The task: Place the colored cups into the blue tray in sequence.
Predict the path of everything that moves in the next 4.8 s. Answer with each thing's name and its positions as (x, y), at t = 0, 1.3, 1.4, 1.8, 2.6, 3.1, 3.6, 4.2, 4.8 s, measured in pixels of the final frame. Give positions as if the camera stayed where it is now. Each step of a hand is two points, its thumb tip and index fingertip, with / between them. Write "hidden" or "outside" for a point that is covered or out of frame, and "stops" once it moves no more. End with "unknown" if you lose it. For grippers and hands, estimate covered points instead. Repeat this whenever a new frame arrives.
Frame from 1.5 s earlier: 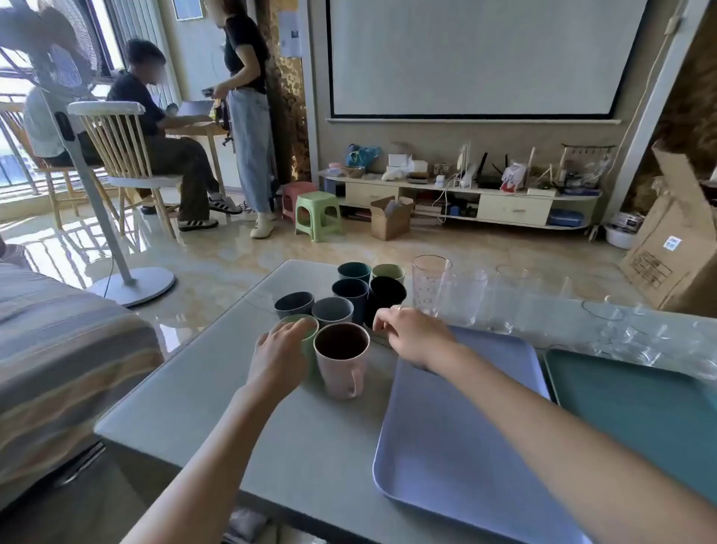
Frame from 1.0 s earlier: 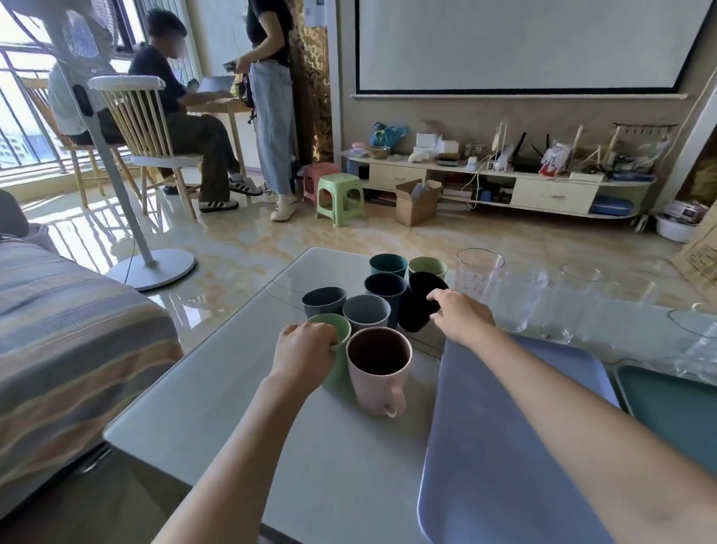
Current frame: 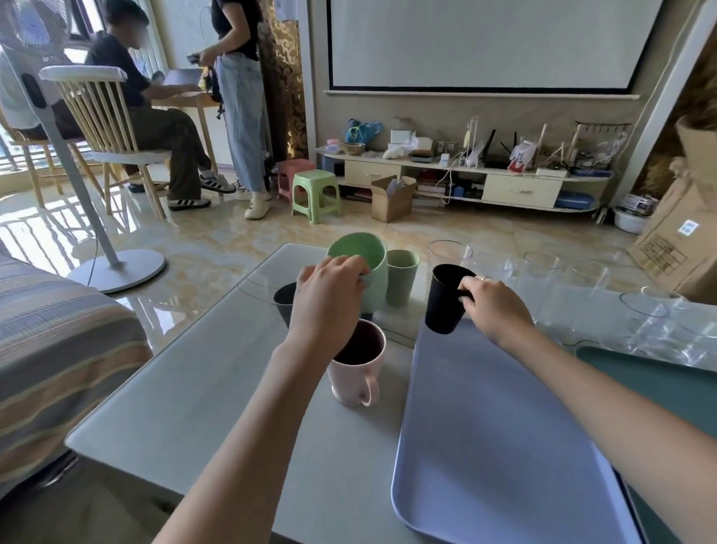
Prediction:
mint green cup: (362, 267) (452, 338) (455, 340) (455, 343) (457, 335) stops
dark gray cup: (286, 302) (286, 302) (286, 302) (311, 314) (283, 319) (308, 270) (408, 306) (487, 347) (459, 477)
light gray ribbed cup: (342, 305) (342, 305) (342, 305) (342, 305) (338, 305) (396, 277) (452, 404) (453, 390) (453, 390)
left hand: (357, 273)/(360, 271) (335, 305)/(359, 281) (318, 311)/(342, 287) (283, 318)/(303, 285) (269, 316)/(279, 316) (294, 261)/(297, 258) (388, 287)/(388, 280) (468, 345)/(478, 327) (407, 342)/(439, 328)
right hand: (465, 295)/(463, 290) (437, 362)/(462, 327) (437, 362)/(464, 329) (458, 373)/(475, 308) (364, 308)/(356, 313) (433, 286)/(419, 273) (494, 420)/(465, 399) (452, 374)/(481, 318) (457, 532)/(469, 451)

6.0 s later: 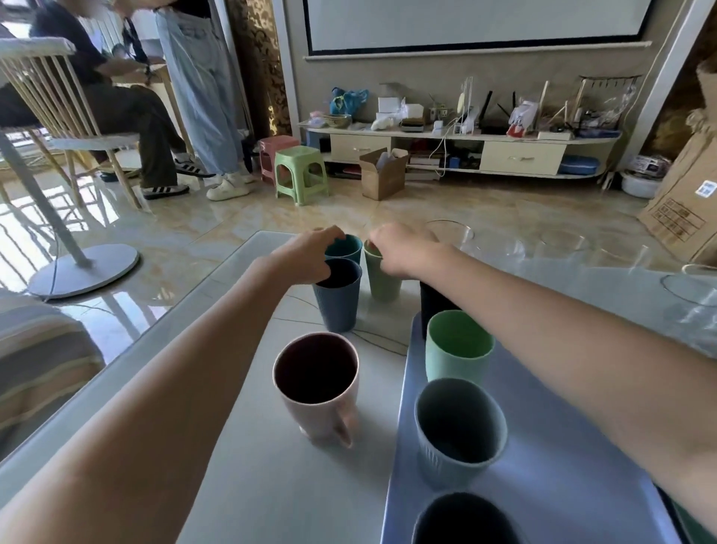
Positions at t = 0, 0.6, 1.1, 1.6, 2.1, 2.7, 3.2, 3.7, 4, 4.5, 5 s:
olive green ribbed cup: (382, 275) (370, 263) (527, 209) (522, 317) (547, 317) stops
navy blue cup: (337, 295) (344, 268) (417, 277) (426, 292) (439, 312) (601, 289) (537, 362) (546, 348) stops
teal cup: (346, 248) (325, 219) (333, 184) (351, 216) (374, 218) (498, 233) (484, 268) (535, 294) (613, 372) (553, 449) (563, 448)
pink mug: (318, 385) (318, 385) (318, 385) (318, 385) (318, 385) (318, 385) (318, 385) (318, 385) (318, 385) (328, 406) (314, 367)
left hand: (323, 266)/(342, 237) (325, 251)/(329, 239) (330, 238)/(351, 234) (351, 265)/(363, 264) (377, 266)/(386, 269) (496, 236)/(471, 265) (489, 264)/(456, 292) (541, 304)/(503, 322) (617, 392)/(588, 356) (318, 386)/(330, 375) (316, 363)/(316, 372)
right hand: (389, 251)/(378, 248) (392, 236)/(378, 238) (571, 186)/(545, 188) (546, 304)/(530, 308) (541, 294)/(514, 244) (571, 350)/(587, 268) (517, 407)/(533, 349) (612, 350)/(638, 254) (614, 413)/(623, 378) (570, 482)/(598, 466) (622, 470)/(561, 411)

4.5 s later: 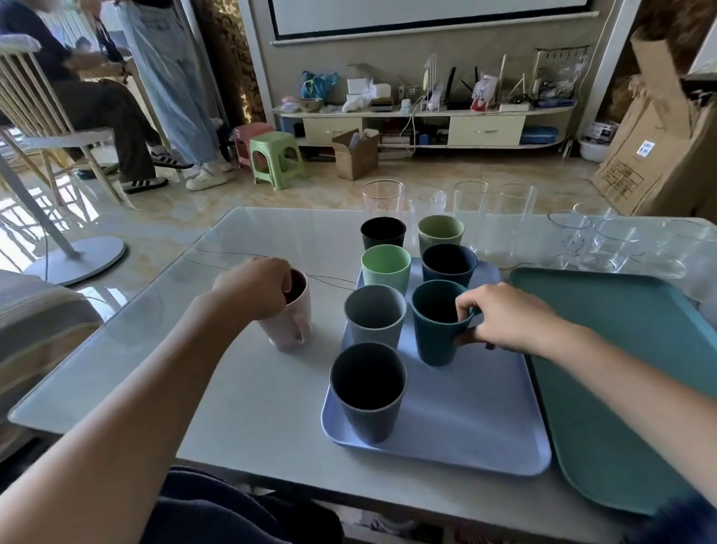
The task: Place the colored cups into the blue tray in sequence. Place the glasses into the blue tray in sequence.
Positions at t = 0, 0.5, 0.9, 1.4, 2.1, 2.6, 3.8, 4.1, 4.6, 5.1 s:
pink mug: (287, 314) (276, 291) (363, 204) (451, 244) (467, 385) (455, 401) (452, 388) stops
pink patterned glass: (383, 199) (383, 199) (383, 199) (383, 199) (383, 199) (383, 199) (378, 200) (378, 199) (393, 134) (531, 209)
left hand: (274, 293)/(285, 289) (275, 282)/(276, 290) (363, 222)/(356, 224) (449, 260)/(461, 241) (362, 309)/(363, 310) (360, 341)/(354, 339) (346, 338)/(335, 308) stops
right hand: (451, 341)/(467, 328) (478, 325)/(443, 294) (433, 282)/(434, 194) (457, 286)/(468, 175) (502, 427)/(510, 385) (476, 449)/(463, 397) (381, 213)/(377, 200) (384, 207)/(381, 211) (411, 133)/(408, 135) (554, 211)/(551, 216)

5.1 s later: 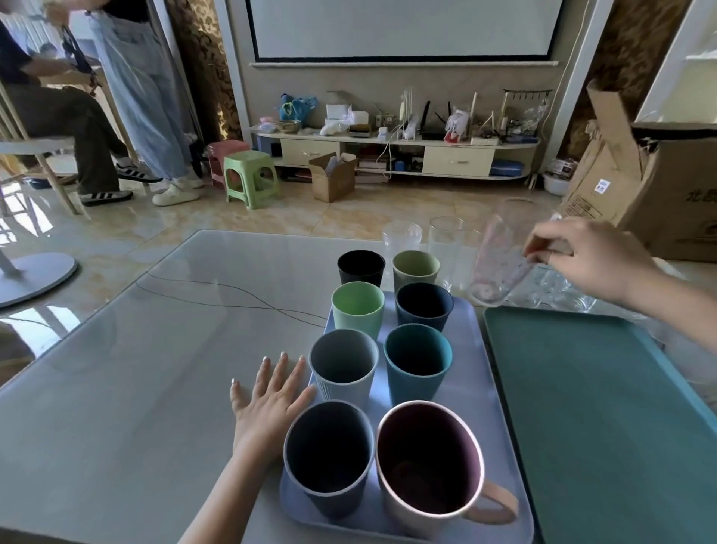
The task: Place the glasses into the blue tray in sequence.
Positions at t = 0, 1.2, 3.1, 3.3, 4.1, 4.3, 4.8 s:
pink patterned glass: (506, 254) (466, 263) stops
textured clear glass: (402, 238) (401, 238) (488, 325) (481, 331) (478, 319) stops
right hand: (529, 256)/(526, 261) (403, 224)/(402, 224) (492, 327)/(496, 333) (482, 327)/(485, 334) (486, 245)/(482, 238) (437, 206)/(444, 212) (431, 237)/(441, 240)

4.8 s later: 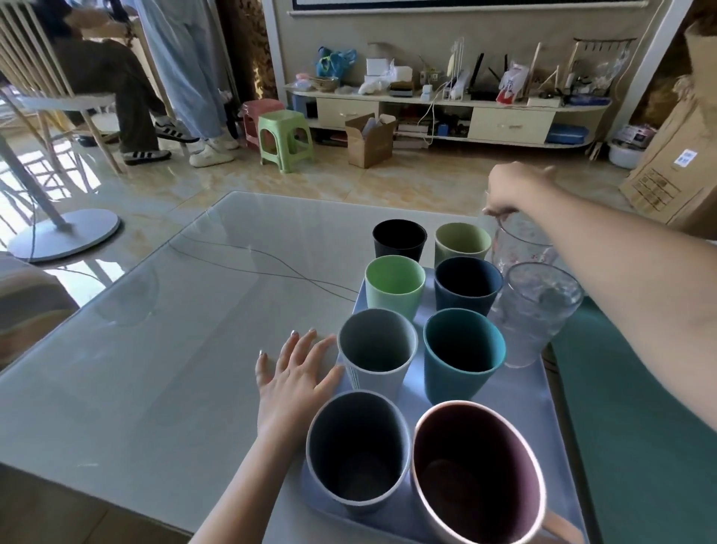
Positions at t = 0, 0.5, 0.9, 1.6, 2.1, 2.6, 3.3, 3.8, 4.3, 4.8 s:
tall clear glass: (500, 210) (498, 113) (686, 263) (552, 381) stops
tall clear glass: (568, 213) (568, 213) (568, 213) (568, 213) (568, 213) (558, 214) (577, 74) outside (583, 490) (574, 501)
left hand: (336, 357)/(330, 326) (338, 359)/(327, 328) (339, 372)/(326, 333) (339, 368)/(326, 332) (339, 367)/(326, 330) (335, 361)/(325, 328) (342, 368)/(328, 333) (322, 409)/(319, 370) (316, 411)/(318, 373) (314, 426)/(316, 373)
right hand: (487, 209)/(499, 213) (517, 93)/(521, 100) outside (575, 367)/(574, 379) (589, 302)/(572, 297) (559, 222)/(549, 207) (611, 63)/(620, 72) outside (677, 514)/(660, 541) (628, 539)/(591, 491)

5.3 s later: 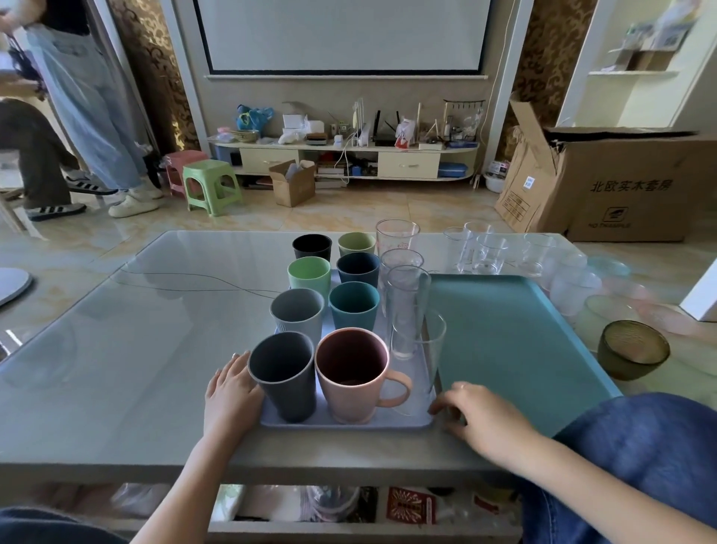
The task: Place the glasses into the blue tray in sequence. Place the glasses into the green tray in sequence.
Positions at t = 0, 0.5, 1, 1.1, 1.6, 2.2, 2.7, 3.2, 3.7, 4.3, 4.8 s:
blue tray: (350, 332) (346, 329) (308, 308) (298, 303) (277, 293) (292, 308) stops
green tray: (510, 350) (510, 350) (510, 350) (510, 350) (510, 350) (510, 350) (520, 355) (486, 353) (469, 354) stops
short clear glass: (458, 249) (458, 249) (458, 249) (458, 249) (458, 249) (458, 249) (458, 249) (458, 249) (458, 249) (445, 241) (401, 265)
left hand: (257, 373)/(256, 345) (256, 368)/(260, 342) (224, 354)/(224, 331) (220, 352)/(216, 329) (205, 334)/(201, 330) (188, 276)/(186, 298) (447, 303)/(439, 303) (397, 333)/(419, 304) (395, 324)/(393, 304) stops
right hand: (440, 418)/(424, 408) (465, 481)/(451, 452) (392, 379)/(385, 378) (382, 373)/(374, 371) (350, 356)/(342, 355) (411, 333)/(393, 341) (528, 352)/(509, 332) (495, 396)/(466, 346) (460, 264)/(455, 255) (452, 234)/(448, 239) (405, 260)/(404, 264)

